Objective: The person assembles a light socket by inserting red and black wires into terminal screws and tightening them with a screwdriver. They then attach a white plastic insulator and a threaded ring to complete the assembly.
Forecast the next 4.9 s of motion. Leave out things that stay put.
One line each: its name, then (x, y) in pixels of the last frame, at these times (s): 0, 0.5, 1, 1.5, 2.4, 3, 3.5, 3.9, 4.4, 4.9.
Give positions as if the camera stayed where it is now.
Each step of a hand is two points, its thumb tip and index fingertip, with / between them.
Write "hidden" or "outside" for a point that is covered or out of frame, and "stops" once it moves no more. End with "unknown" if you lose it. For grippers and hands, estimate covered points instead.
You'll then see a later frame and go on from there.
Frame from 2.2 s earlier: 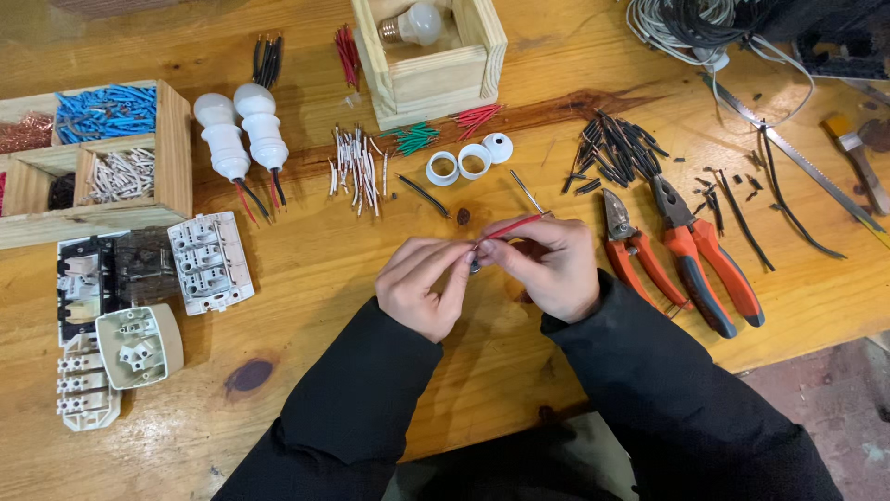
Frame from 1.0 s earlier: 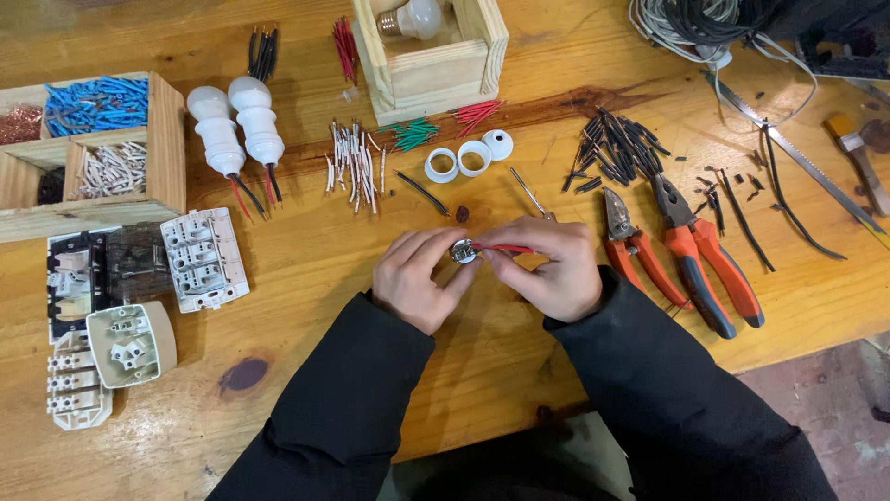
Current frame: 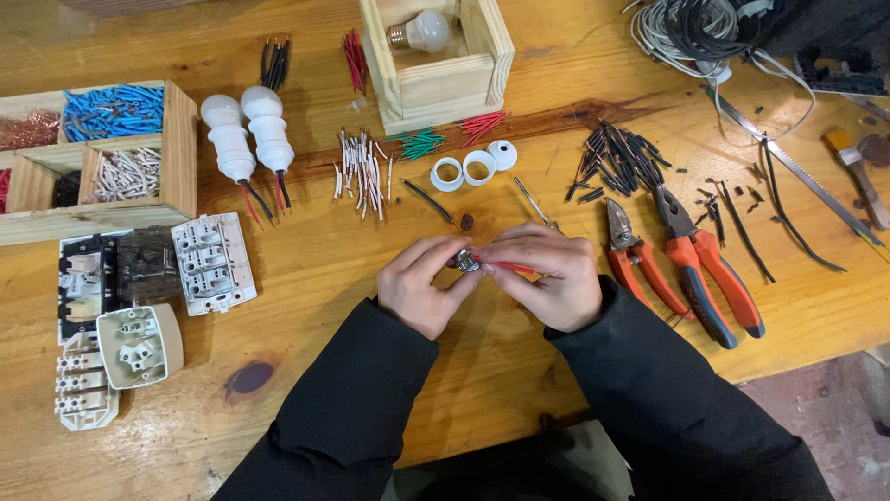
small metal lamp socket core: (466, 260) (468, 259) (467, 259) (465, 255) (473, 259) (473, 262) (479, 262) (482, 260) (454, 241) (446, 235)
short red wire: (512, 267) (513, 259) (516, 271) (512, 284) (512, 249) (505, 241) (495, 219) (490, 219) (445, 193) (435, 193)
left hand: (482, 265)/(470, 239) (483, 261)/(468, 236) (484, 264)/(469, 238) (479, 262)/(473, 230) (488, 264)/(481, 238) (491, 268)/(479, 241) (493, 271)/(485, 242) (498, 274)/(491, 244) (468, 250)/(460, 227) (460, 245)/(451, 226)
right hand: (485, 261)/(481, 263) (488, 253)/(486, 254) (485, 256)/(481, 261) (484, 259)/(481, 266) (489, 247)/(485, 250) (488, 246)/(480, 242) (487, 243)/(496, 228) (496, 241)/(499, 226) (550, 236)/(563, 209) (547, 241)/(538, 229)

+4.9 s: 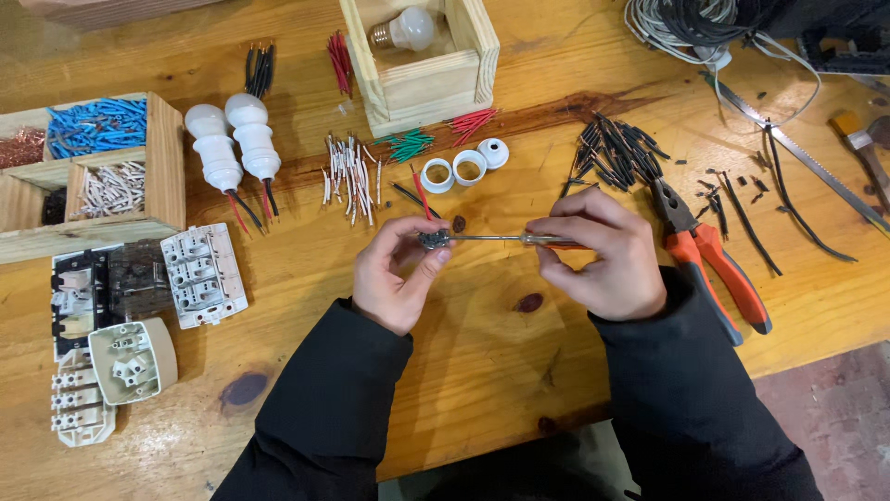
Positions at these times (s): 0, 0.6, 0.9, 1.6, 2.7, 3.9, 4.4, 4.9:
short red wire: (421, 196) (433, 201) (432, 204) (435, 208) (439, 210) (443, 210) stops
orange-handled screwdriver: (531, 239) (514, 240) (505, 249) (508, 248) (501, 258) (505, 263) (506, 264) (498, 271)
left hand: (450, 249)/(440, 230) (455, 250)/(445, 232) (456, 251)/(444, 233) (458, 254)/(448, 236) (457, 254)/(449, 239) (461, 257)/(453, 240) stops
right hand: (538, 242)/(528, 230) (531, 236)/(520, 231) (530, 237)/(522, 234) (526, 244)/(531, 231) (520, 247)/(518, 244) (513, 258)/(525, 242) (509, 260)/(522, 241) (509, 264)/(507, 248)

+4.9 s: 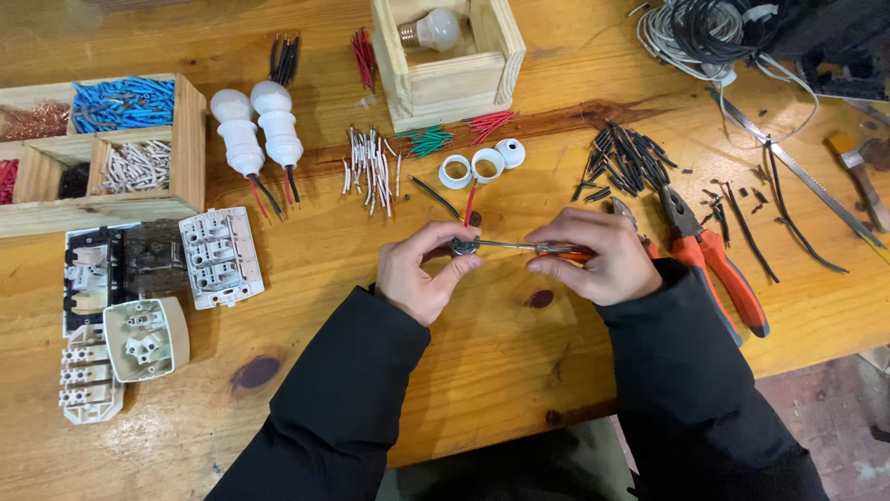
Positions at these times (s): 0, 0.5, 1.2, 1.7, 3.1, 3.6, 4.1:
small metal lamp socket core: (464, 245) (467, 247) (448, 228) stops
short red wire: (470, 206) (476, 226) (463, 236) (465, 235) (466, 206) (465, 219) (466, 217)
orange-handled screwdriver: (545, 249) (545, 252) (505, 260) (506, 261) (513, 260) (502, 259) (497, 254)
left hand: (481, 254)/(475, 233) (485, 262)/(455, 223) (459, 236)/(460, 205) (457, 235)/(457, 205) stops
right hand: (525, 260)/(524, 244) (529, 266)/(524, 248) (513, 269)/(491, 264) (506, 269)/(498, 256) (500, 271)/(503, 251) (509, 265)/(496, 260) (499, 267)/(496, 258)

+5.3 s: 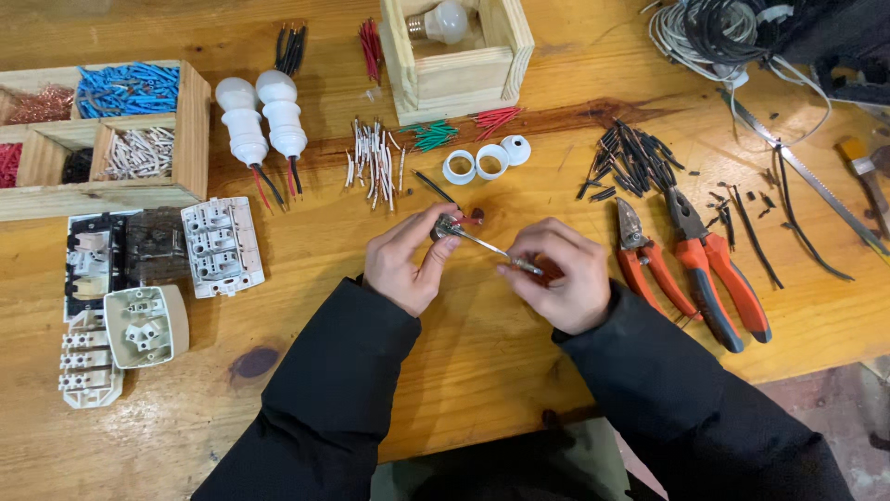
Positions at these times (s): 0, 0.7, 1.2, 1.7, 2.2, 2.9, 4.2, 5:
small metal lamp socket core: (444, 227) (441, 224) (448, 232) (447, 231) (449, 226) (449, 223) (479, 254) (477, 247)
short red wire: (467, 221) (464, 219) (471, 218) (469, 220) (468, 223) (474, 214) (534, 236) (506, 238)
orange-handled screwdriver: (513, 260) (510, 263) (503, 259) (494, 251) (489, 247) (517, 261) (551, 209) (551, 209)
left hand: (458, 234)/(459, 208) (456, 231)/(452, 203) (462, 241)/(459, 215) (460, 238)/(460, 214) (458, 235)/(459, 206) (463, 232)/(460, 203) (498, 264)/(494, 232) (493, 260)/(478, 234)
right hand: (500, 263)/(506, 254) (494, 266)/(496, 247) (510, 260)/(494, 254) (492, 266)/(486, 257) (497, 264)/(488, 245) (509, 272)/(494, 243) (506, 242)/(497, 242) (496, 254)/(495, 242)

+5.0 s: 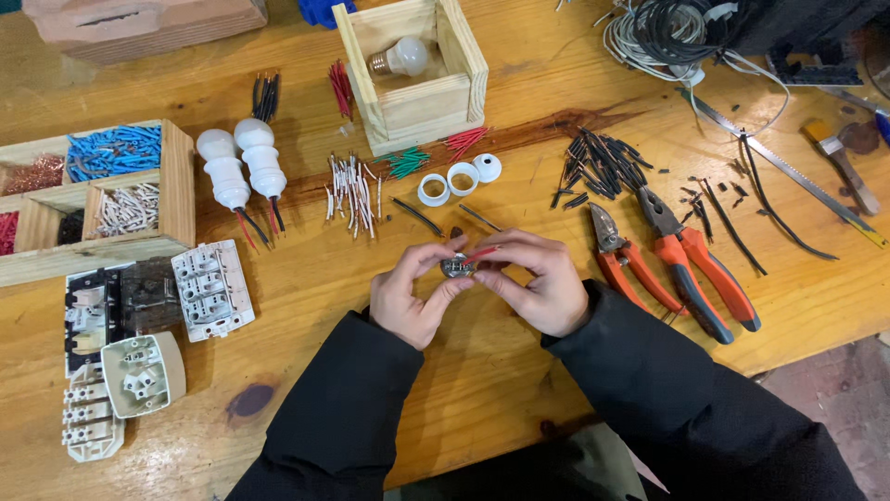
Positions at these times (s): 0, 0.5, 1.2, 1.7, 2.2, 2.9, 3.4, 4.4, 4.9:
small metal lamp socket core: (456, 266) (459, 267) (453, 282) (456, 265) (441, 263) (402, 255) (419, 268) (425, 276) (425, 276)
short red wire: (483, 255) (483, 268) (476, 294) (462, 277) (419, 262) (381, 249) (415, 267) hidden hidden
short black wire: (420, 216) (420, 216) (420, 216) (420, 216) (420, 216) (420, 216) (421, 217) (398, 253) (403, 254)
left hand: (473, 278)/(455, 254) (477, 281)/(450, 267) (478, 288)/(459, 249) (458, 276)/(463, 237) (469, 278)/(436, 251) (432, 266)/(406, 242) (447, 282)/(417, 255) (416, 257)/(417, 243) (424, 258)/(427, 250)
right hand: (475, 271)/(472, 259) (475, 271)/(470, 262) (460, 294)/(452, 262) (468, 276)/(465, 241) (497, 253)/(496, 244) (450, 246)/(456, 237) (442, 237)/(446, 233) (449, 253)/(442, 257) (444, 261)/(441, 258)

